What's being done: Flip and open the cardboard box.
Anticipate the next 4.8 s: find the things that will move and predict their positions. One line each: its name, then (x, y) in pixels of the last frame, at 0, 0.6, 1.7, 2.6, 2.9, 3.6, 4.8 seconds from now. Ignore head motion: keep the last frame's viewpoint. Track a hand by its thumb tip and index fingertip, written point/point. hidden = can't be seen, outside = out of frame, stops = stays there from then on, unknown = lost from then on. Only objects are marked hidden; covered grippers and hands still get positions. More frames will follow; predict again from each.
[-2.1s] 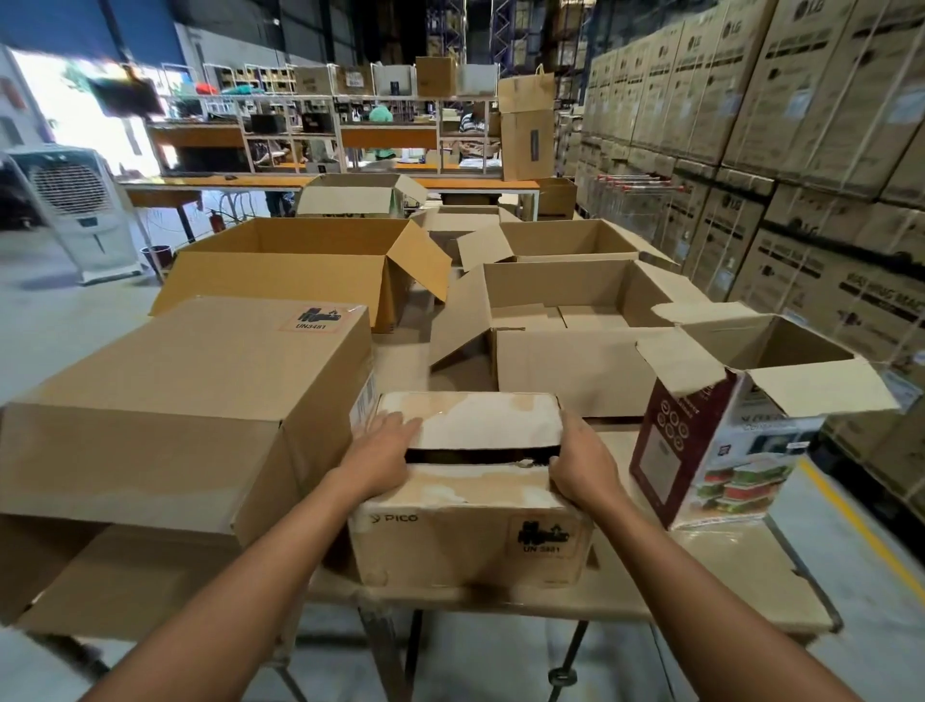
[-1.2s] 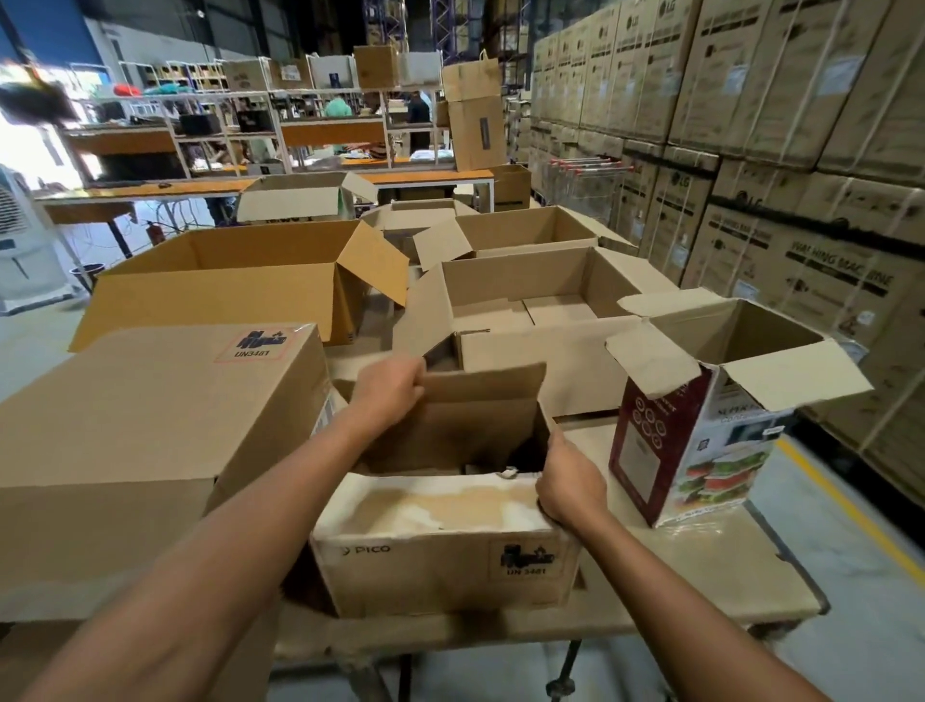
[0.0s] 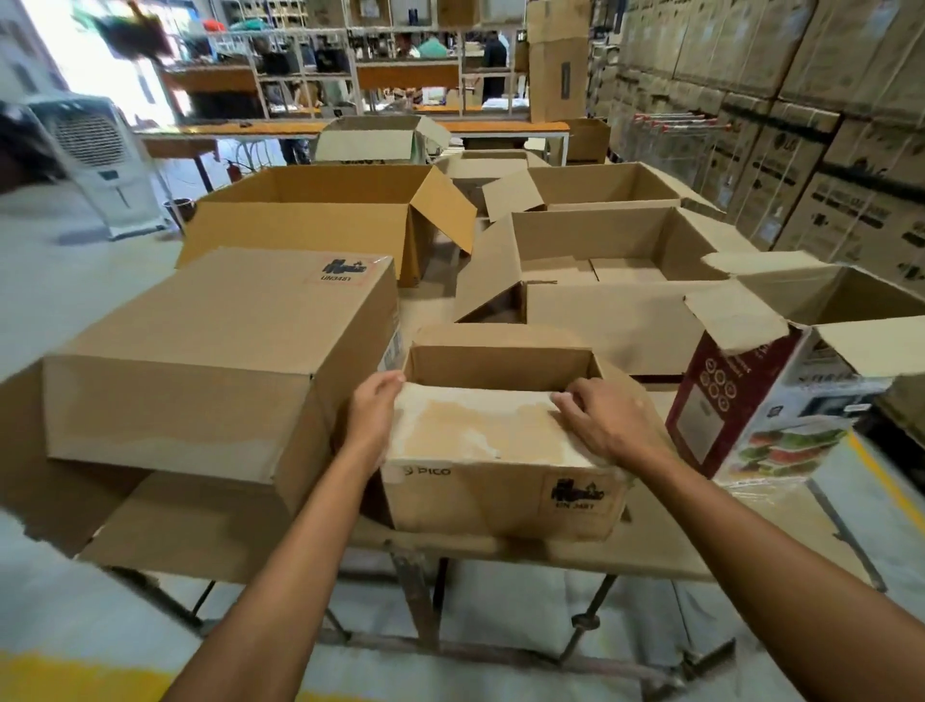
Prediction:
small Pico cardboard box: (503, 437) (509, 448) (502, 441) (524, 438) stops
large brown cardboard box with white label: (224, 384) (224, 384) (224, 384) (224, 384) (224, 384) (247, 395) (248, 402)
left hand: (401, 379)/(411, 377) (419, 433)/(404, 397) (370, 430)/(368, 412) outside outside (41, 381)/(54, 327) (45, 358)/(65, 325)
right hand: (555, 388)/(564, 403) (603, 428)/(594, 427) (600, 447)/(595, 457) outside/(268, 689) (191, 601)/(214, 539) (233, 375)/(279, 323) (225, 376)/(282, 354)

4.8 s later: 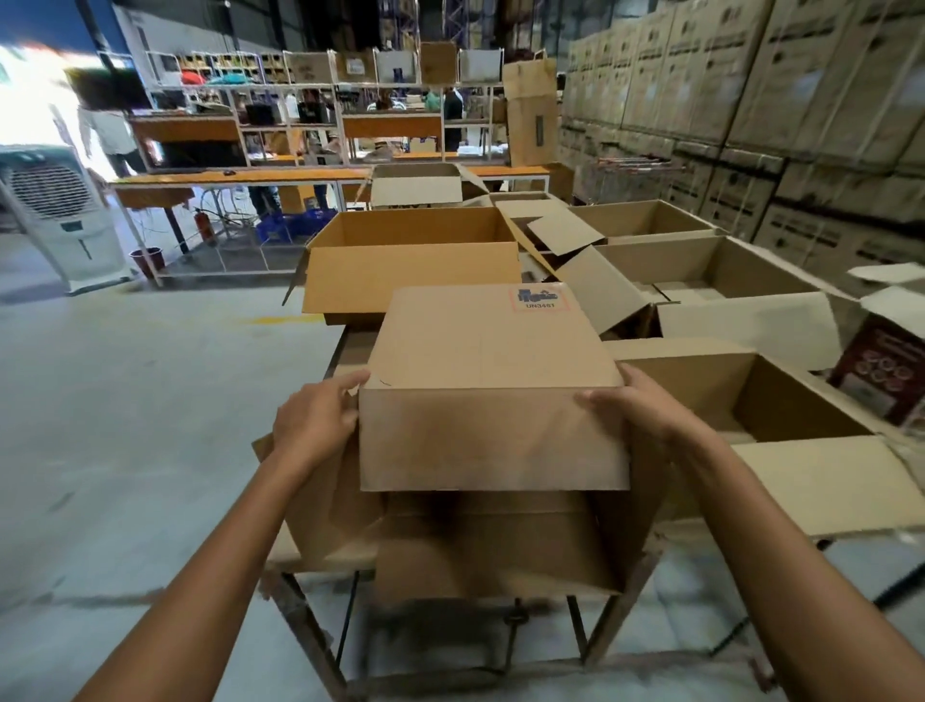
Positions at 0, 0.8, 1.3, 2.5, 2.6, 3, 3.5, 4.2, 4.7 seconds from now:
large brown cardboard box with white label: (491, 427) (437, 397) (436, 376) (430, 349) (429, 352) (433, 367) (444, 391) (449, 384) (434, 376)
left hand: (358, 396)/(367, 364) (279, 257)/(302, 255) (338, 214)/(324, 217) (350, 245)/(311, 219) (355, 247)/(331, 232) (356, 246)/(336, 276) (339, 269)/(328, 271) (368, 324)/(334, 342) (358, 340)/(313, 333)
right hand: (579, 392)/(595, 372) (594, 194)/(608, 185) (572, 212)/(574, 159) (489, 211)/(481, 201) (469, 247)/(465, 225) (459, 283)/(460, 253) (511, 277)/(517, 267) (487, 361)/(516, 325) (487, 359)/(518, 312)

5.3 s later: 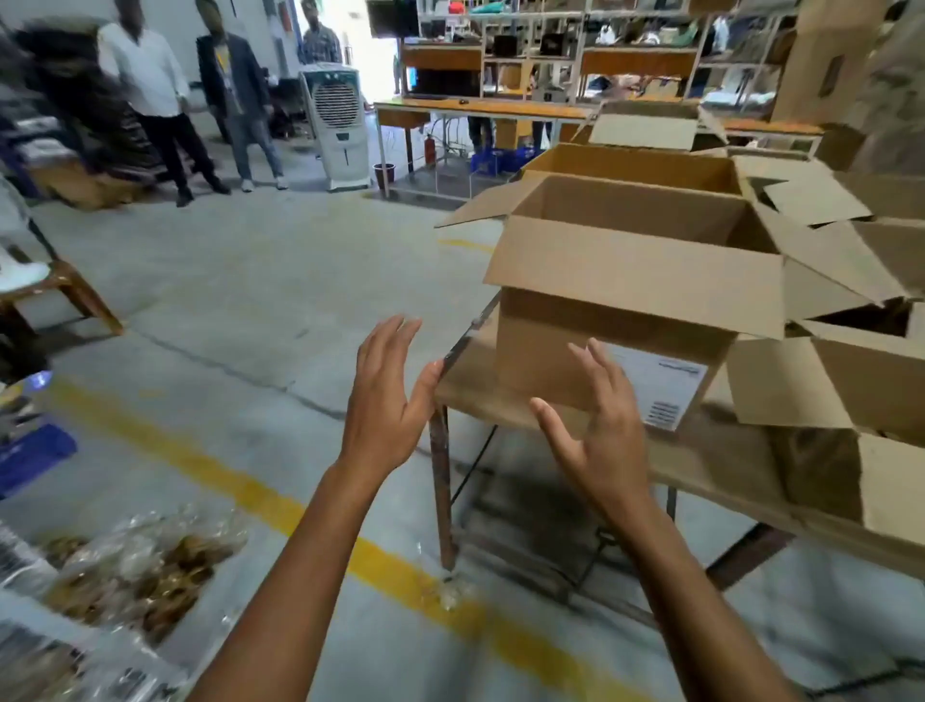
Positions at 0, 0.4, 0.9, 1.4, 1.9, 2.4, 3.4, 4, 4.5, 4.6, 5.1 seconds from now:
yellow-orange cardboard box: (636, 169) (636, 169) (636, 169) (636, 169) (636, 169) (636, 169) (636, 169) (575, 202) (576, 172) (584, 160) (585, 167)
left hand: (431, 359)/(417, 322) (281, 431)/(271, 404) (186, 355)/(180, 338) (233, 255)/(228, 242) (302, 189)/(305, 182) (391, 155)/(399, 145) (563, 134)/(574, 123) (554, 157)/(550, 158) (560, 121)/(560, 125) (565, 111)/(567, 118) (573, 115)/(575, 123)
right hand: (535, 394)/(570, 343) (374, 433)/(403, 394) (264, 354)/(291, 327) (291, 258)/(311, 239) (342, 208)/(360, 192) (403, 172)/(422, 160) (549, 163)/(567, 152) (531, 195)/(539, 207) (535, 155)/(537, 161) (541, 137)/(542, 143) (541, 140)/(544, 148)

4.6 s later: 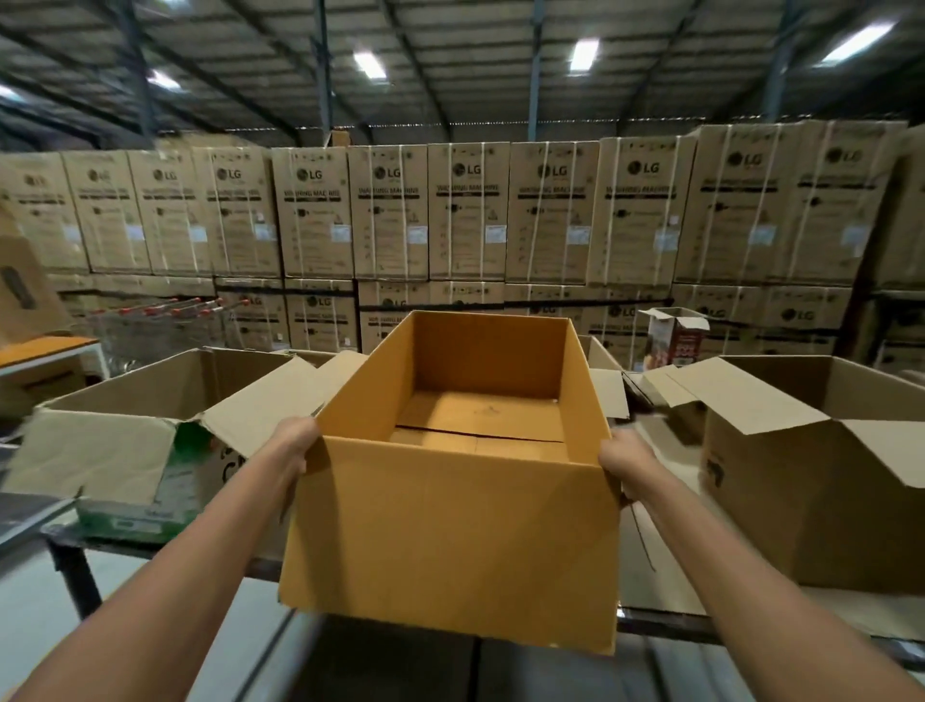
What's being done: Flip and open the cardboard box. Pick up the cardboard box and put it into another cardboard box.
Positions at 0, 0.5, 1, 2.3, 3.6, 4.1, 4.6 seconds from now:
yellow-orange cardboard box: (465, 452) (475, 457) (492, 493) stops
left hand: (329, 425)/(333, 433) (339, 421)/(341, 431) (391, 491)/(358, 455) outside/(51, 688) outside outside (78, 378)/(83, 370)
right hand: (592, 446)/(593, 453) (596, 449)/(598, 456) (510, 534)/(538, 498) (211, 686)/(256, 610) outside outside (114, 387)/(134, 377)

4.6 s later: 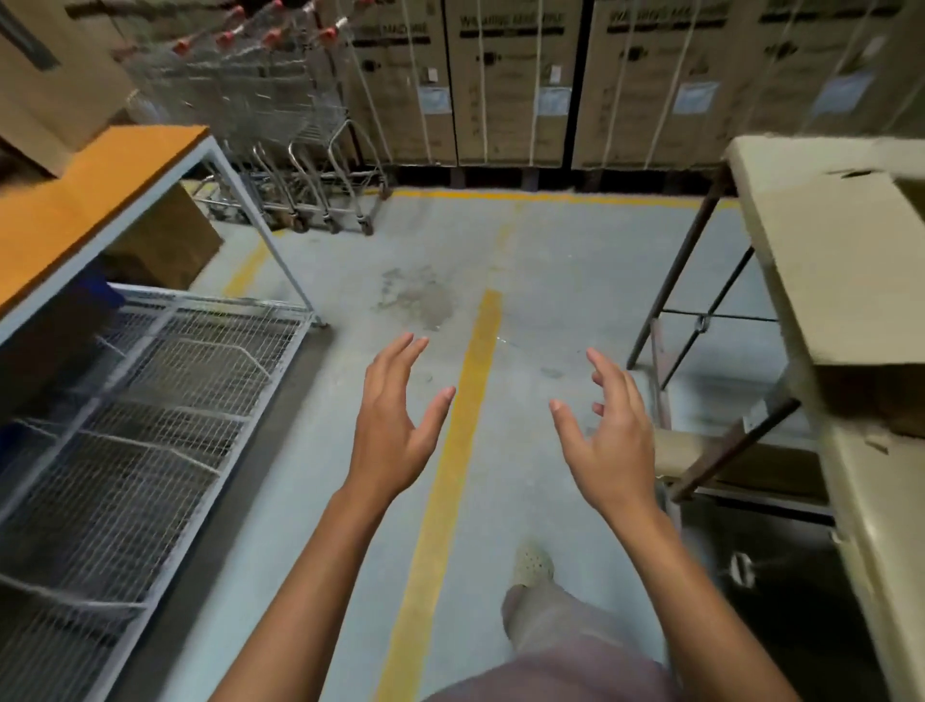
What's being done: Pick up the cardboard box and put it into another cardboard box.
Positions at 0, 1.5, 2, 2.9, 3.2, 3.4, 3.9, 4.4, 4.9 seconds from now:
left hand: (450, 385)/(429, 341) outside outside outside outside outside outside outside outside
right hand: (558, 399)/(588, 352) (753, 34)/(788, 16) (886, 5)/outside outside outside outside outside outside outside

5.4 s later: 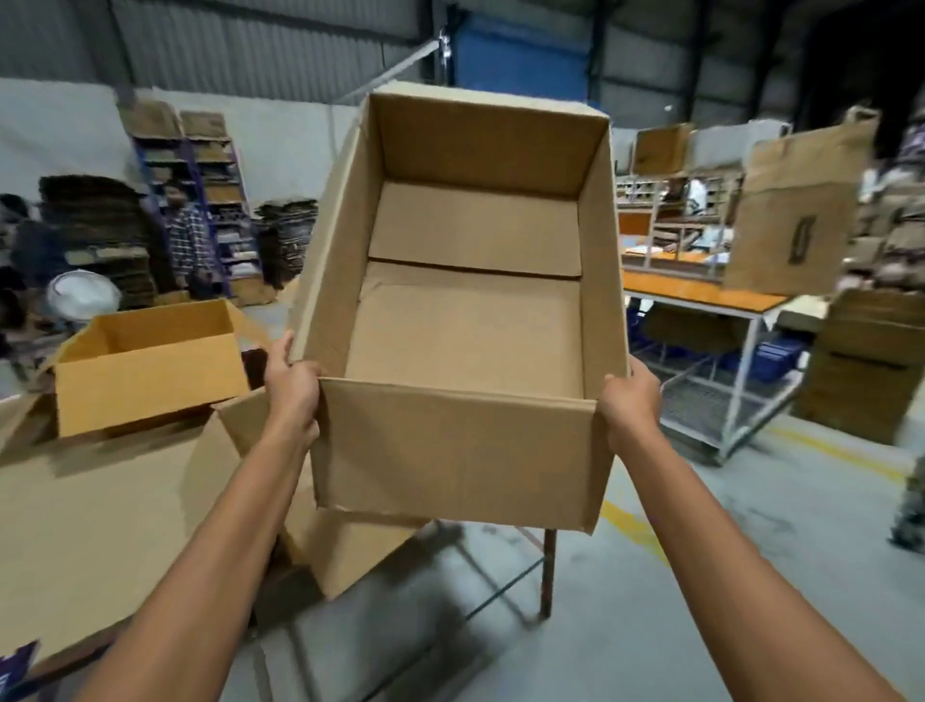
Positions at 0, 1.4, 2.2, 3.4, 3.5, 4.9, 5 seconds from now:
shallow plain brown cardboard box: (465, 311) (683, 368) (595, 341) (500, 303) (491, 300) (357, 276) (348, 276)
left hand: (317, 365)/(293, 330) (612, 368)/(607, 362) (556, 342)/(552, 346) (479, 304)/(476, 310) (472, 302)/(469, 305) (354, 286)/(352, 287) (345, 287)/(343, 289)
right hand: (617, 383)/(604, 362) (788, 379)/(782, 373) (650, 328)/(646, 327) (523, 287)/(517, 288) (513, 284)/(506, 285) (363, 267)/(358, 269) (352, 268)/(348, 269)

